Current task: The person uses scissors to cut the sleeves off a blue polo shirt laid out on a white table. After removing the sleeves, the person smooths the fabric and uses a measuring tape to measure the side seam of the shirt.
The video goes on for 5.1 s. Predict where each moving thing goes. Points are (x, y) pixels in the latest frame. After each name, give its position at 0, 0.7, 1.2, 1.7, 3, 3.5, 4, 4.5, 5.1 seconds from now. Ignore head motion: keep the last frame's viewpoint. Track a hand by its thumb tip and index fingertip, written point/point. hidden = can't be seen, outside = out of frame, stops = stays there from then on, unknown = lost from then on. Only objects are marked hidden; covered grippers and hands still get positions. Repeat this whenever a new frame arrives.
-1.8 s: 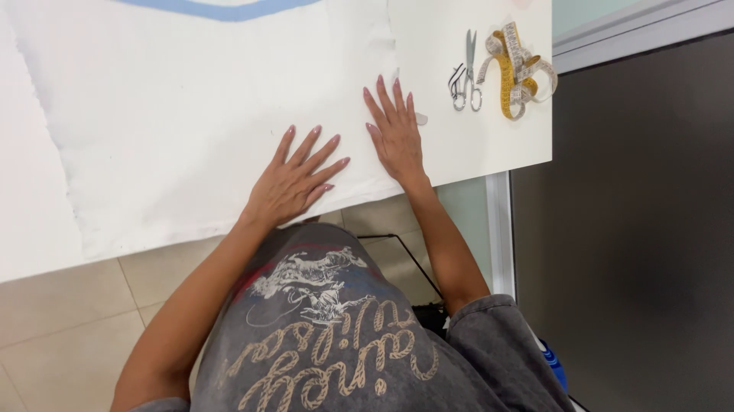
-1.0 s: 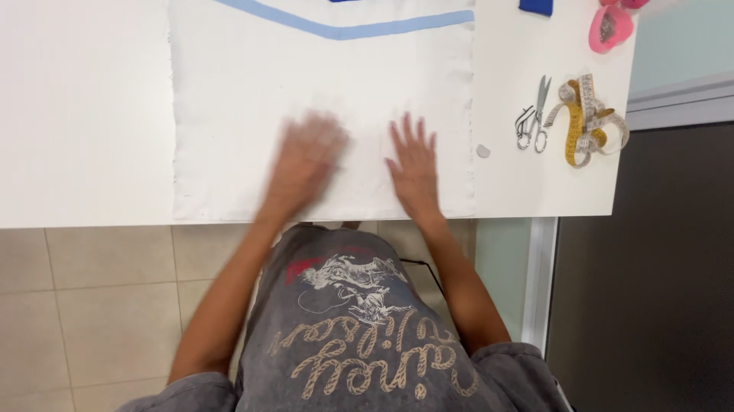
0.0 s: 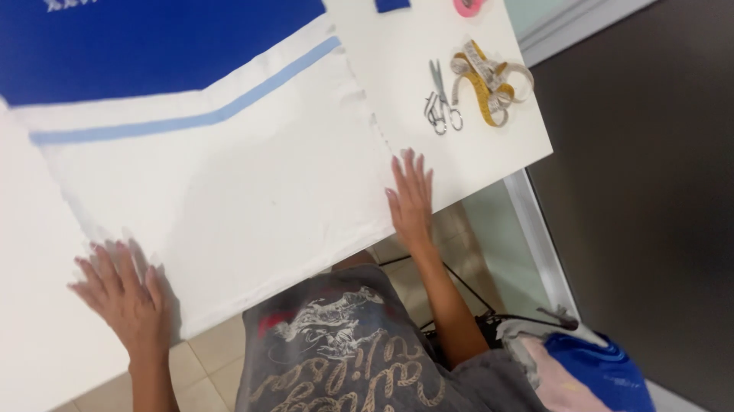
left hand: (147, 269)/(114, 243) (333, 229)/(338, 211) (325, 239)/(329, 228) (334, 185)/(336, 181) (348, 186)/(343, 170) (345, 194)/(350, 187) (348, 198)/(355, 199) (357, 197)/(364, 199) (302, 224)/(313, 205)
right hand: (389, 186)/(396, 157) (438, 190)/(443, 158) (437, 115)/(431, 92) (412, 154)/(417, 143) (415, 150)/(421, 143) (416, 150)/(420, 140) (416, 151)/(419, 142) (417, 153)/(420, 142) (332, 4)/outside

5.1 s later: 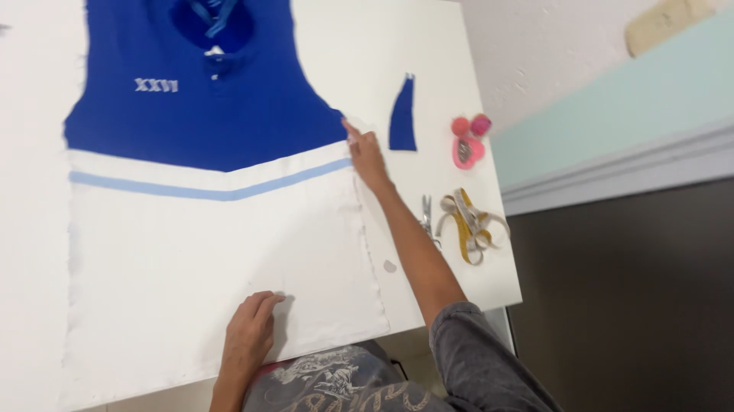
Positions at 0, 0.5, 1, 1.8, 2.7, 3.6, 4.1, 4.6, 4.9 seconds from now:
yellow and white measuring tape: (470, 225) (470, 225) (470, 225) (470, 225) (475, 218) (463, 208) stops
left hand: (265, 314)/(280, 299) (249, 309)/(264, 293) (269, 313)/(288, 297) (321, 325)/(334, 319) (317, 327)/(327, 319) (350, 216)/(354, 198) (357, 203)/(358, 198) (357, 212)/(360, 202) (377, 224)/(374, 205)
right hand: (351, 138)/(343, 117) (354, 190)/(339, 176) (373, 242)/(359, 233) (416, 329)/(402, 333) (449, 224)/(448, 222) (362, 198)/(364, 191) (369, 193)/(368, 192) (368, 201)/(371, 198) (368, 200)/(372, 198)

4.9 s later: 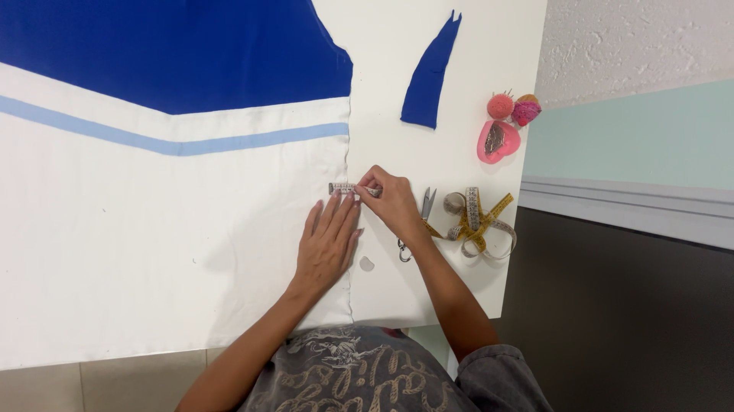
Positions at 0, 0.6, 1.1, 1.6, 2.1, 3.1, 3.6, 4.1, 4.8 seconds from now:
small white tailor's chalk: (367, 263) (367, 263) (365, 267) (354, 176) (345, 180) stops
right hand: (356, 189)/(361, 186) (362, 194)/(367, 182) (356, 269)/(363, 262) (350, 184)/(347, 167) (340, 183)/(338, 177) (339, 175)/(338, 173) stops

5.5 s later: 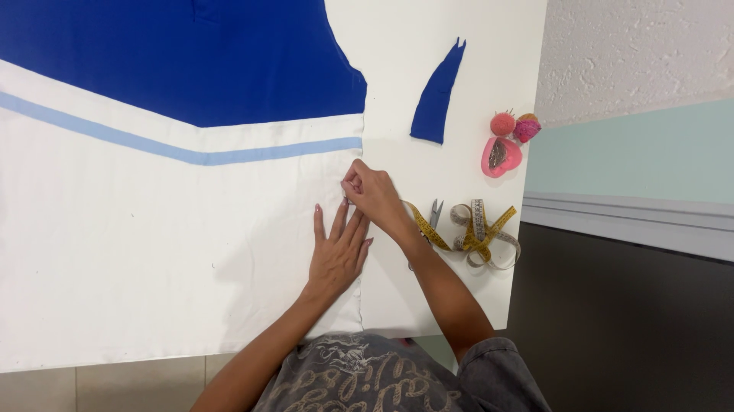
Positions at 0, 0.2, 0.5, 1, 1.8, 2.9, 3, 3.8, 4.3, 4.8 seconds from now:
yellow and white measuring tape: (474, 235) (473, 235) (473, 234) (473, 235) (474, 235) (480, 226) (484, 219) (410, 178) stops
left hand: (370, 240)/(371, 211) (372, 239)/(371, 210) (372, 239)/(371, 212) (372, 239)/(372, 212) (372, 239)/(372, 210) (371, 235)/(374, 205) (374, 215)/(373, 179) (387, 132)/(378, 101) (384, 137)/(382, 112) (387, 134)/(378, 102)
right hand: (344, 187)/(347, 184) (344, 187)/(347, 184) (343, 189)/(347, 184) (343, 190)/(347, 184) (355, 183)/(358, 179) (385, 188)/(388, 186) (386, 154)/(389, 154) (389, 94)/(397, 97) stops

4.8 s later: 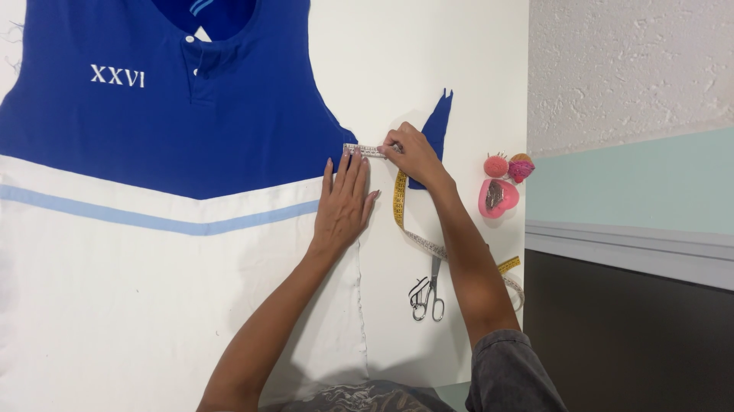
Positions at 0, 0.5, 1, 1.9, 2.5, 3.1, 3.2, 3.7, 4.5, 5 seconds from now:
yellow and white measuring tape: (405, 232) (404, 232) (404, 232) (406, 233) (412, 239) (468, 282) stops
left hand: (379, 191)/(368, 161) (381, 191)/(368, 160) (381, 192)/(373, 163) (381, 192)/(373, 163) (355, 198)/(363, 175) (353, 296)/(355, 295) (350, 295)/(347, 295) (343, 302)/(349, 292) (374, 329)/(377, 302) (375, 328)/(377, 299)
right hand: (380, 151)/(387, 151) (381, 150)/(388, 151) (382, 151)/(388, 151) (377, 154)/(386, 150) (376, 194)/(377, 191) (382, 302)/(387, 300) (383, 293)/(388, 297) (380, 285)/(391, 287) (381, 278)/(391, 278) (378, 270)/(390, 273)

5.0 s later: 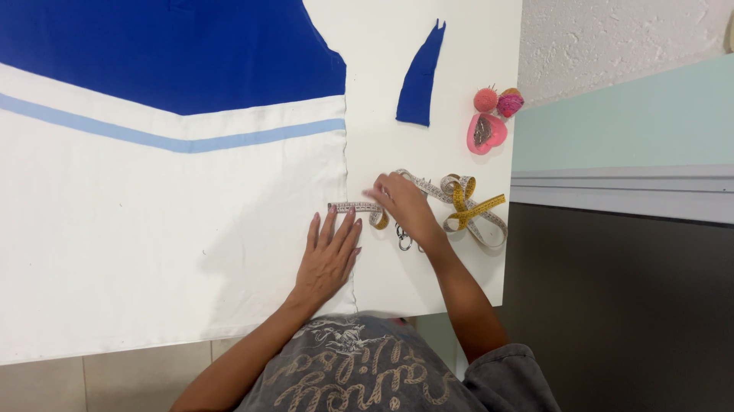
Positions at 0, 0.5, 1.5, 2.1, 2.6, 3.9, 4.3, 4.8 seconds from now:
small white tailor's chalk: hidden (335, 193) (330, 188) (330, 193) (345, 158) (344, 71) (345, 62) (345, 65)
yellow and white measuring tape: (450, 200) (452, 201) (450, 200) (449, 201) (449, 200) (463, 211) stops
left hand: (360, 248)/(362, 220) (360, 249)/(361, 222) (359, 251)/(360, 222) (358, 251)/(360, 222) (358, 252)/(360, 222) (315, 86)/(329, 47) (311, 78)/(330, 37) (317, 80)/(334, 43)
right hand: (363, 192)/(376, 198) (332, 203)/(331, 191) (329, 195)/(329, 186) (327, 200)/(327, 192) (340, 159)/(340, 153) (342, 75)/(344, 68) (346, 63)/(350, 59) (343, 65)/(350, 66)

